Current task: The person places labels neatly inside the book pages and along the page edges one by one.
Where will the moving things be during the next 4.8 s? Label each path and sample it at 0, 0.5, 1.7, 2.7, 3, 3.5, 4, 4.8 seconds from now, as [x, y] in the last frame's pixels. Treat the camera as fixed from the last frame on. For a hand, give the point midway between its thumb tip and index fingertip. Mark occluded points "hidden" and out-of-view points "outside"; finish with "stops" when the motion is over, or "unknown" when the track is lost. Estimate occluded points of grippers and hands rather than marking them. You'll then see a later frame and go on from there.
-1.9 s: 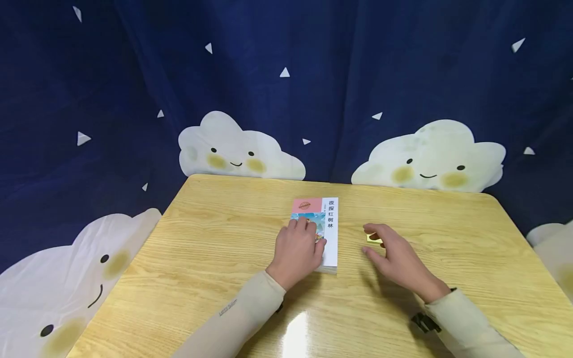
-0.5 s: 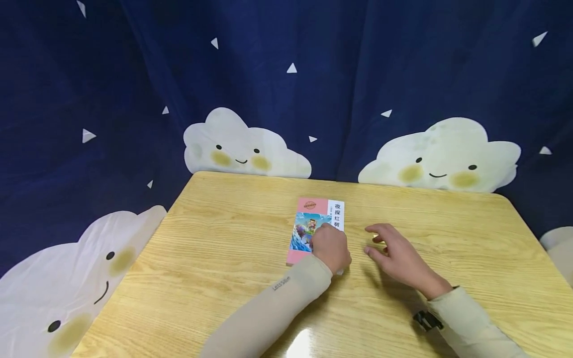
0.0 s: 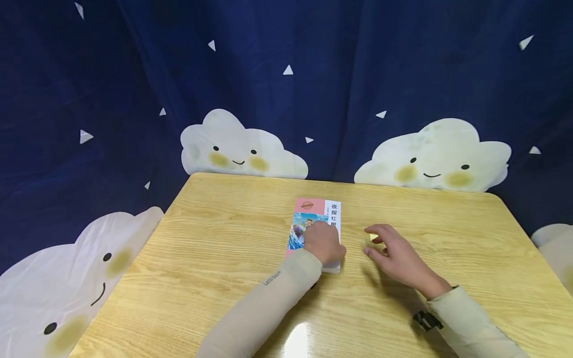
paperback book with pink cover: [315, 233] [315, 233] [316, 231] [318, 230] [333, 233] [339, 235] [330, 234] [318, 230]
left hand: [337, 250] [337, 250] [339, 248] [332, 238] [339, 235] [332, 232] [303, 227] [278, 229]
right hand: [367, 240] [368, 240] [368, 242] [368, 242] [372, 242] [372, 241] [366, 243] [324, 245]

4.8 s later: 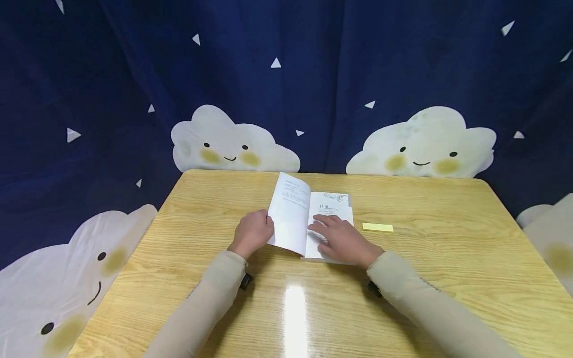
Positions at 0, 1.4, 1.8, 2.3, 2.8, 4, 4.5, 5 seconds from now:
left hand: [271, 223] [302, 229] [306, 229] stops
right hand: [317, 236] [312, 238] [321, 241] [327, 241] [327, 241] [335, 239] [370, 222] [378, 223]

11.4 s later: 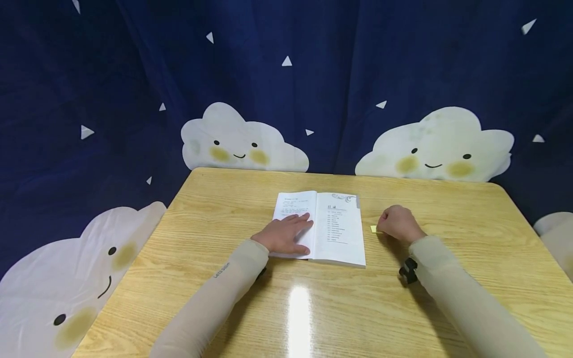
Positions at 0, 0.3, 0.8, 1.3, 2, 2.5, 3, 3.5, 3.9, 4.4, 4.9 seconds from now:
yellow sticky label: [375, 229] [376, 228] [376, 227] [376, 226] [376, 226] [377, 225] [377, 225] [378, 224] [378, 223] [379, 222] [378, 218]

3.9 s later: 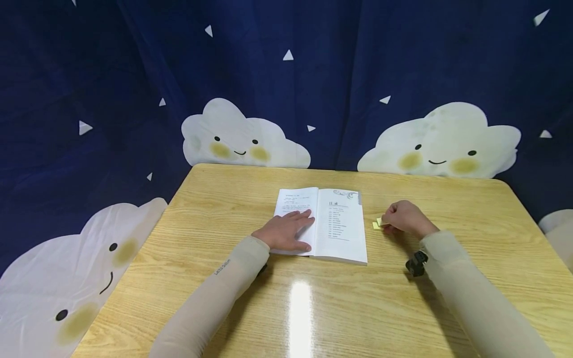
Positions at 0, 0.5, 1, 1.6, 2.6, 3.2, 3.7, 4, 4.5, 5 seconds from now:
yellow sticky label: [381, 221] [381, 219] [380, 215] [367, 206] [361, 204] [360, 205] [361, 205] [361, 205] [364, 206] [365, 206]
right hand: [387, 222] [388, 222] [386, 216] [371, 205] [364, 203] [364, 204] [363, 207] [365, 208] [371, 195] [368, 207]

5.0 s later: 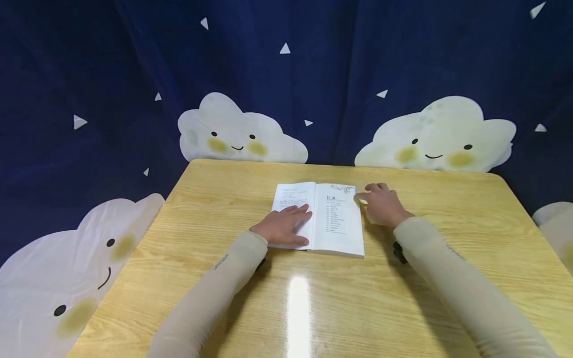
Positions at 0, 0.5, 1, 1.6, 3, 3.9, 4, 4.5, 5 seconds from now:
right hand: [365, 202] [363, 204] [364, 200] [367, 202] [387, 218] stops

